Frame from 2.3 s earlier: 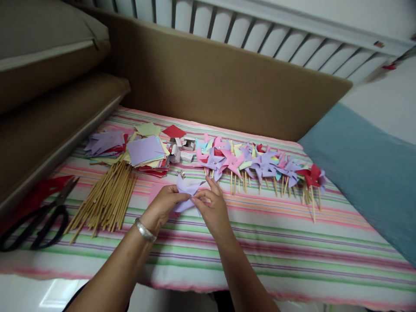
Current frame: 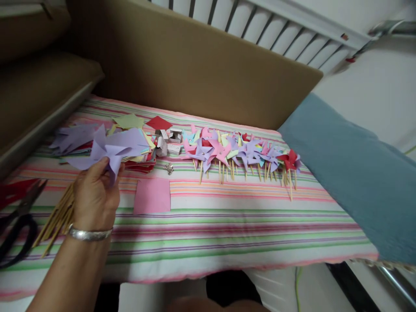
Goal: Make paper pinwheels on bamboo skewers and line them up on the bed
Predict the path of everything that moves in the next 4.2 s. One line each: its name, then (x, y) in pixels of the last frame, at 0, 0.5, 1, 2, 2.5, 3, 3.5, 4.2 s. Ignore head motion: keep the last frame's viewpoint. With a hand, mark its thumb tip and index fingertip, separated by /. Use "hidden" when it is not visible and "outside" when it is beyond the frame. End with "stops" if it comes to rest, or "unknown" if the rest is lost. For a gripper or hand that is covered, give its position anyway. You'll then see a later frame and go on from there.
purple paper pinwheel: (106, 153) (91, 153) (98, 154) (177, 179) (181, 183) (177, 184) (176, 183) (178, 186)
small metal pin: hidden hidden (169, 170) (193, 179) (184, 185) (181, 184) (180, 183) hidden
left hand: (111, 160)/(105, 161) (95, 158)/(87, 158) (103, 159)/(94, 156) (180, 178)/(177, 176) (186, 182)/(186, 176) (181, 182)/(181, 178) (181, 182)/(180, 177) (184, 185)/(183, 179)

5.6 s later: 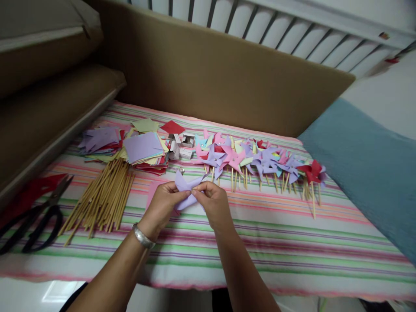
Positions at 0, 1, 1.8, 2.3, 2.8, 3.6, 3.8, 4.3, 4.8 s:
purple paper pinwheel: (189, 191) (141, 159) (74, 153) (64, 151) (76, 150) (209, 202) (210, 199) (207, 200) (204, 200)
bamboo skewer: hidden hidden hidden hidden (127, 204) (207, 187) (208, 187) (205, 189) (203, 189)
left hand: (193, 191)/(193, 187) (145, 165)/(139, 159) (79, 157)/(71, 157) (71, 155)/(64, 154) (83, 154)/(78, 151) (205, 200)/(205, 199) (205, 196)/(207, 196) (199, 193)/(204, 193) (195, 192)/(200, 192)
right hand: (192, 190)/(195, 192) (193, 189)/(189, 185) (149, 194)/(145, 193) (127, 182)/(130, 183) (125, 181)/(131, 185) (207, 189)/(207, 189) (209, 188)/(208, 188) (207, 189)/(204, 188) (205, 189)/(202, 188)

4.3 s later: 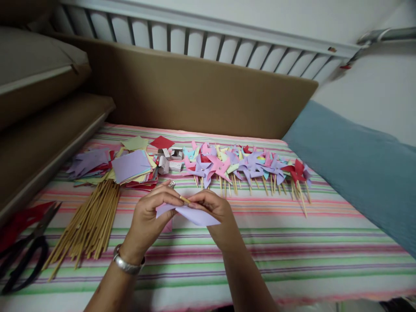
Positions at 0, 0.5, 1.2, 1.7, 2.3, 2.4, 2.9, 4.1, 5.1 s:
purple paper pinwheel: (188, 213) (186, 213) (184, 211) (182, 210) (180, 206) (179, 206) (158, 190) (241, 156) (236, 165)
bamboo skewer: (187, 202) (185, 203) (183, 202) (180, 201) (198, 209) (197, 209) (177, 203) (245, 179) (238, 185)
left hand: (181, 207)/(185, 206) (178, 206)/(181, 206) (180, 206)/(179, 207) (177, 205)/(174, 207) (174, 203)/(171, 207) (174, 203)/(170, 207) (160, 191)/(153, 180) (159, 184)/(157, 176) (166, 192)/(163, 184)
right hand: (189, 202)/(186, 201) (187, 202)/(184, 202) (188, 207)/(184, 203) (186, 206)/(181, 203) (186, 204)/(181, 206) (186, 204)/(179, 205) (182, 208)/(177, 205) (246, 193)/(242, 195) (242, 198)/(238, 199)

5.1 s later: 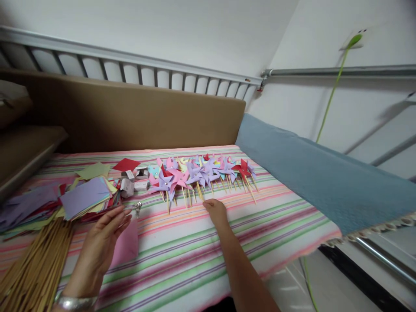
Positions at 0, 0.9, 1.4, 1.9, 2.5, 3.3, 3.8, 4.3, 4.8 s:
purple paper pinwheel: (196, 174) (214, 171) (253, 170) (250, 170) stops
bamboo skewer: (200, 192) (216, 187) (253, 186) (250, 187) (255, 190) stops
left hand: (125, 215)/(123, 209) (137, 285)/(140, 272) unknown
right hand: (205, 202)/(203, 205) (222, 197)/(221, 196) (257, 195)/(258, 193) (255, 193)/(255, 192) (209, 219)/(203, 213) (156, 244)/(151, 243) (154, 248)/(148, 248) stops

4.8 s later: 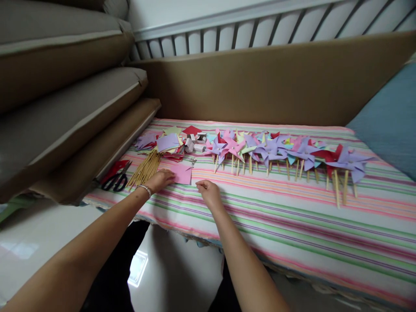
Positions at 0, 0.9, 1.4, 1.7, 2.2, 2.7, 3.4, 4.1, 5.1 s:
pink paper square: (181, 174) (181, 174) (180, 169) (192, 185) (197, 179) (194, 179) (178, 186) (176, 183) (185, 187)
left hand: (175, 181)/(177, 178) (175, 180)/(176, 179) (174, 173)/(176, 172) (180, 187)/(186, 187) (176, 191)/(176, 185) (183, 185)/(191, 189) (176, 186)/(175, 185) (179, 183)/(177, 182) (189, 189)/(186, 187)
right hand: (199, 186)/(195, 184) (199, 186)/(195, 185) (199, 181)/(197, 182) (202, 175)/(198, 177) (203, 180)/(207, 168) (198, 182)/(195, 178) (191, 195)/(180, 192) (184, 196)/(180, 197) (190, 190)/(190, 191)

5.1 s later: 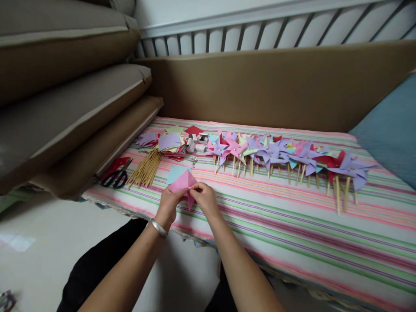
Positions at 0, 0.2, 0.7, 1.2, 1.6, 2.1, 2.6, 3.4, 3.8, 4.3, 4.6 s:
pink paper square: (186, 186) (184, 188) (188, 194) (189, 191) (175, 186) (178, 188) (183, 192) (188, 202) (191, 206) (193, 194) (191, 193)
left hand: (189, 188)/(186, 186) (188, 189)/(184, 186) (190, 194)/(187, 189) (191, 192)/(190, 190) (174, 186)/(172, 187) (179, 190)/(179, 192) (186, 194)/(185, 194) (186, 204)/(186, 203) (189, 209)/(190, 208) (185, 194)/(187, 195) (191, 194)/(191, 195)
right hand: (190, 190)/(190, 191) (189, 189)/(190, 185) (190, 194)/(191, 180) (191, 189)/(193, 178) (191, 194)/(186, 183) (186, 196)/(184, 195) (188, 193)/(188, 196) (193, 193)/(193, 180) (190, 206)/(186, 187) (194, 190)/(197, 176) (192, 189)/(194, 178)

